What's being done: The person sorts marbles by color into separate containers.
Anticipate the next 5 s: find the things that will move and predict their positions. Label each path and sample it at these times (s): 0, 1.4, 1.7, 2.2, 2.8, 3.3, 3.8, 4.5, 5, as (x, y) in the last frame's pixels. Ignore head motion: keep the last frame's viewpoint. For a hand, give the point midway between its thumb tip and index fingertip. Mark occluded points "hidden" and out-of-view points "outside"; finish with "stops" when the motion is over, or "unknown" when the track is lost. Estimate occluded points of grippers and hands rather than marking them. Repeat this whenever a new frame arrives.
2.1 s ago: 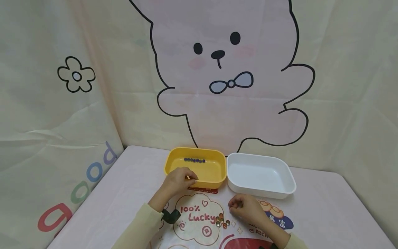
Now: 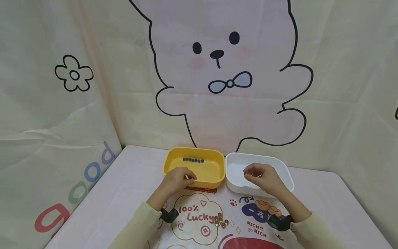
right hand: (248, 177) (246, 173) (246, 174) (246, 173) (247, 171) (248, 178) (235, 202) (227, 224) (227, 226)

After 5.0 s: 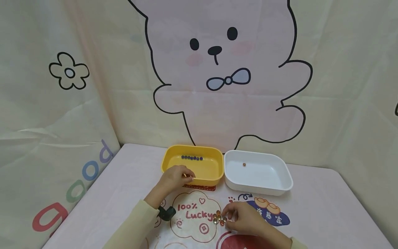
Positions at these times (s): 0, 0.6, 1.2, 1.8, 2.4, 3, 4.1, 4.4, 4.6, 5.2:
amber glass marble: (225, 219) (224, 218) (224, 218) (229, 207) (240, 188) (246, 175) (246, 170) stops
right hand: (226, 224) (226, 224) (227, 224) (231, 210) (242, 190) (249, 178) (249, 172) stops

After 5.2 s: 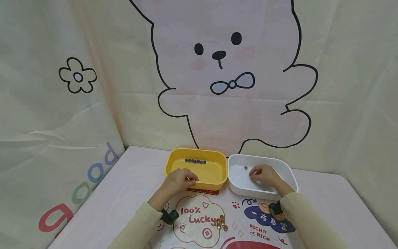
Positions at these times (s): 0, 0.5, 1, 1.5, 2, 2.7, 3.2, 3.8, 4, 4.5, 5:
amber glass marble: (226, 228) (226, 228) (226, 228) (226, 228) (226, 228) (226, 228) (226, 227) (226, 227) (225, 226) (226, 225) (228, 214)
right hand: (254, 178) (255, 177) (258, 179) (253, 185) (241, 203) (229, 231) (227, 232) (227, 232) (228, 231) (229, 229) (231, 218)

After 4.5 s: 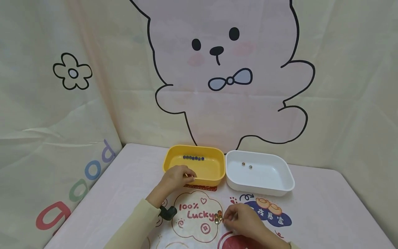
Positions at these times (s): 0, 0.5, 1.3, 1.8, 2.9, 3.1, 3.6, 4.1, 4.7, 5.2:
amber glass marble: (225, 221) (226, 209) (232, 192) (240, 178) (246, 173) stops
right hand: (227, 225) (229, 213) (234, 195) (243, 181) (249, 175) (249, 175) (250, 177) (252, 173) (251, 177) (234, 199)

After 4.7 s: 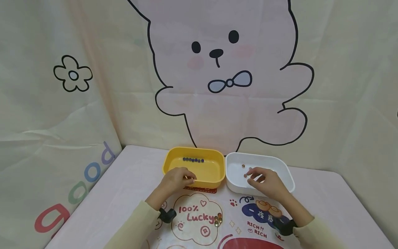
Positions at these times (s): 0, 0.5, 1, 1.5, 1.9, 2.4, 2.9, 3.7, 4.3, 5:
amber glass marble: (220, 215) (220, 215) (220, 215) (220, 215) (219, 214) (219, 214) (221, 211) (240, 180) (250, 171) (251, 174)
right hand: (251, 179) (234, 201) (222, 212) (222, 216) (221, 217) (221, 217) (222, 213) (242, 183) (253, 173) (254, 175)

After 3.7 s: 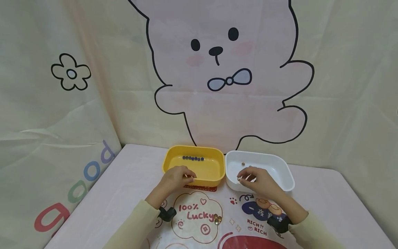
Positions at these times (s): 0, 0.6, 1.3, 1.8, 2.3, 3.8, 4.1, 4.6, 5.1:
amber glass marble: (239, 178) (250, 170) (250, 172) stops
right hand: (242, 182) (253, 172) (253, 174) (253, 175) (252, 175) (255, 180) (249, 188) (234, 206) (223, 219)

